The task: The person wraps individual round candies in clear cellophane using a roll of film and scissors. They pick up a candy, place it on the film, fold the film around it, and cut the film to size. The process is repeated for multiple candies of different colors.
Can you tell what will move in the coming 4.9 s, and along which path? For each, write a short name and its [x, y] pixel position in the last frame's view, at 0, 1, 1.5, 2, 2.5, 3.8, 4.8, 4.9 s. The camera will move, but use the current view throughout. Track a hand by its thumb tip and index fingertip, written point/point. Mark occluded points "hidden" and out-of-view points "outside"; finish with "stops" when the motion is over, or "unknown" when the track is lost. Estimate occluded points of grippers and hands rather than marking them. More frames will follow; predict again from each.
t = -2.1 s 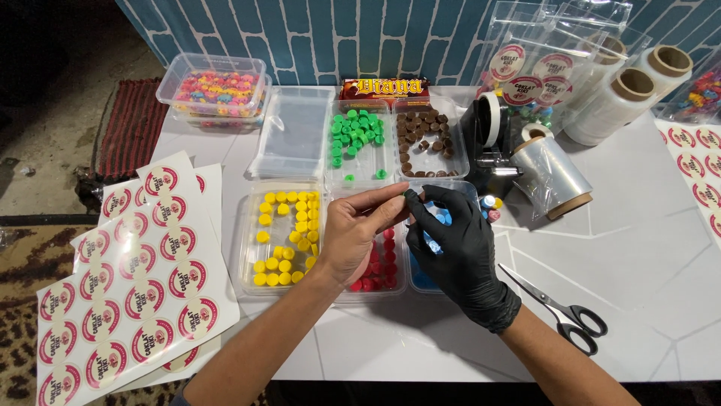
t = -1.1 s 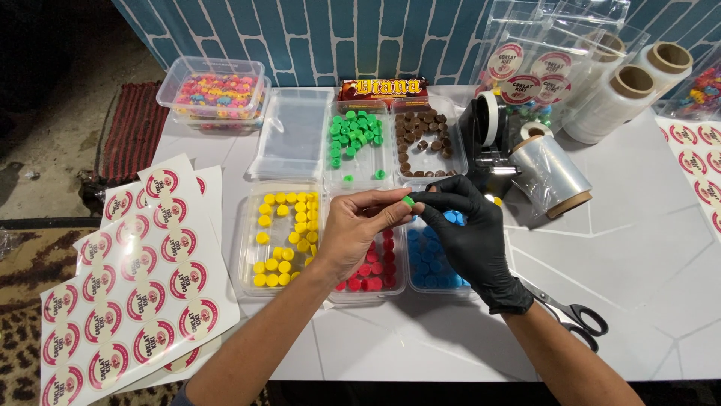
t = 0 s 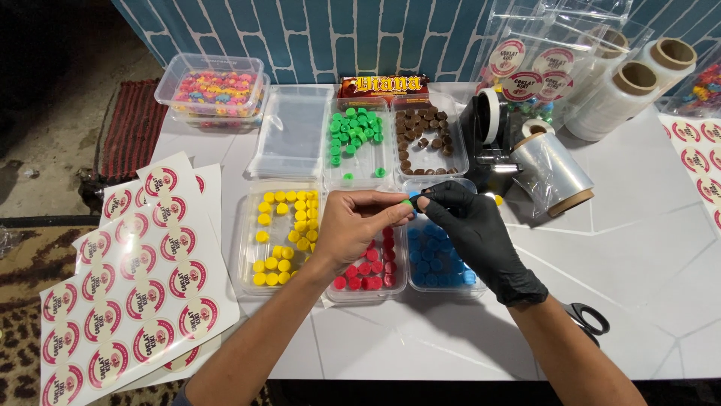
right hand: [418, 201]/[414, 196] [417, 203]/[407, 197] [415, 212]/[407, 205] [415, 211]/[412, 208] [411, 212]/[408, 206] [406, 224]/[407, 200] [496, 155]/[509, 156] [496, 152]/[509, 153]

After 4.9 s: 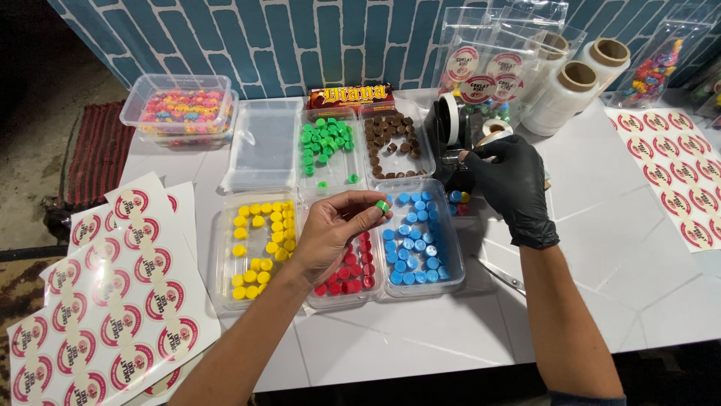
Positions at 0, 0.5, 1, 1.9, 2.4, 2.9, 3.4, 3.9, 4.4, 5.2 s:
strip of clear tape: hidden [461, 155] [464, 161] [464, 174] [460, 185] [413, 196] [394, 204] [395, 204] [392, 209] [392, 211]
right hand: [460, 153]/[473, 152] [465, 152]/[471, 152] [463, 160]/[470, 155] [470, 180]/[488, 161] [466, 186]/[478, 173] [413, 197]/[412, 181] [399, 201]/[393, 199] [396, 206]/[396, 176] [393, 211]/[404, 189] [392, 213]/[404, 197]

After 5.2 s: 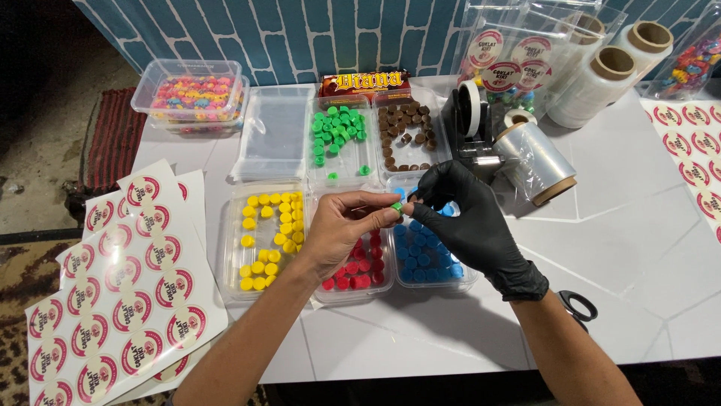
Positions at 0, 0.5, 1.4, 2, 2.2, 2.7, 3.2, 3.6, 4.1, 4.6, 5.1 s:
left hand: [400, 211]/[398, 193] [403, 216]/[403, 192] [400, 216]/[394, 183] [390, 208]/[390, 184] [389, 204]/[387, 181] [392, 207]/[385, 182] [392, 204]/[388, 183] [391, 201]/[389, 189] [394, 203]/[391, 194] [388, 201]/[390, 184] [391, 202]/[390, 192]
right hand: [404, 206]/[417, 190] [402, 213]/[408, 200] [398, 203]/[405, 184] [394, 212]/[409, 180] [394, 210]/[399, 190] [389, 211]/[396, 186] [394, 206]/[397, 187] [398, 206]/[403, 192] [394, 211]/[401, 186] [396, 211]/[399, 188] [396, 212]/[395, 192]

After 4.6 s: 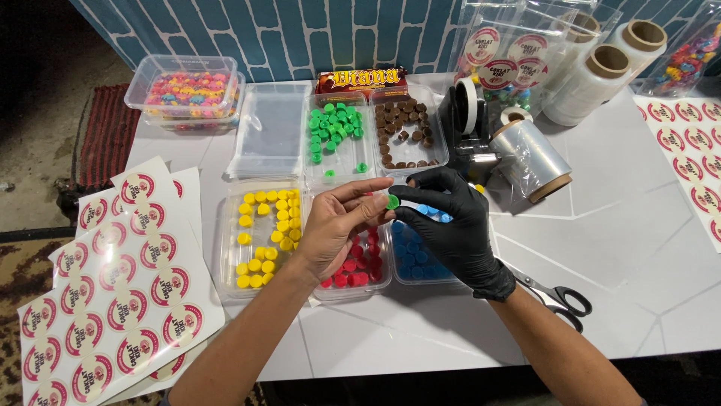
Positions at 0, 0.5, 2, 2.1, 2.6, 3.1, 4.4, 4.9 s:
black-handled scissors: [542, 293] [542, 293] [542, 293] [542, 293] [542, 293] [542, 293] [504, 255] [527, 268]
right hand: [393, 208]/[397, 185] [394, 209]/[393, 188] [394, 196]/[396, 182] [396, 194]/[397, 187] [395, 192]/[396, 186] [551, 276]/[543, 260] [492, 296]/[490, 258] [522, 282]/[537, 279]

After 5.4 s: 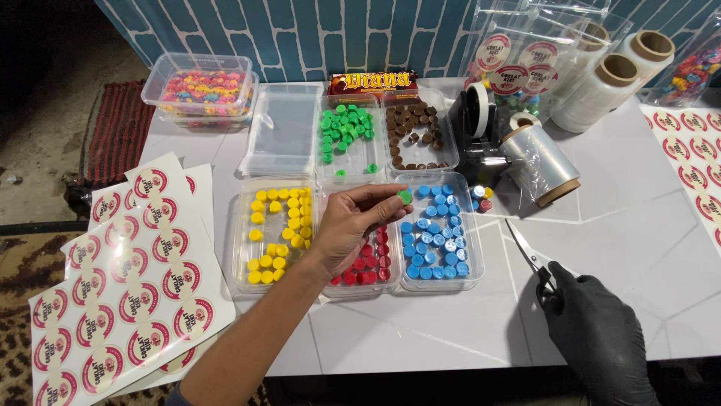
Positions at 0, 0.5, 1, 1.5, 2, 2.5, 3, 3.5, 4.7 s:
black-handled scissors: [541, 271] [481, 234] [441, 213] [442, 214] [452, 207] [506, 222] [452, 219] [445, 220] [526, 251]
right hand: [553, 300]/[549, 267] [477, 259]/[488, 217] [448, 233]/[450, 192] [447, 232]/[444, 200] [459, 230]/[460, 198] [501, 243]/[511, 215] [466, 243]/[456, 201] [455, 247]/[449, 197] [533, 291]/[531, 250]

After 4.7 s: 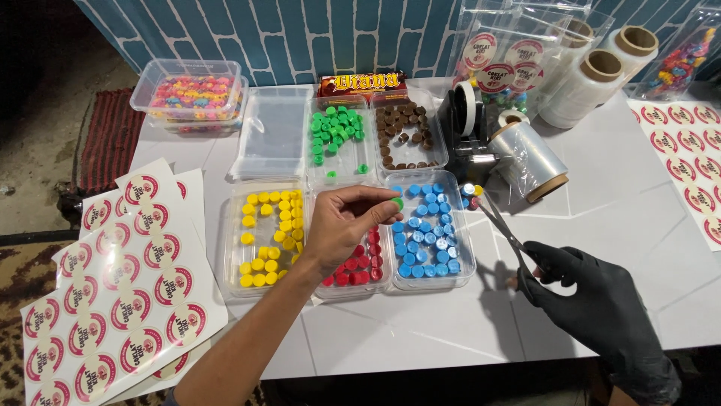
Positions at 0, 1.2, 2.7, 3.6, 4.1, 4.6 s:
green round candy in clear film: [397, 203] [421, 228] [486, 193] stops
black-handled scissors: [517, 247] [513, 269] stops
left hand: [395, 209]/[399, 196] [420, 234]/[413, 214] [419, 230]/[416, 211] [385, 186]/[388, 187] [343, 171]/[360, 196] [357, 174]/[365, 179]
right hand: [525, 286]/[522, 246] [419, 244]/[420, 219] [494, 196]/[501, 202] [498, 199]/[496, 198] [494, 200]/[494, 201] [502, 197]/[499, 196]

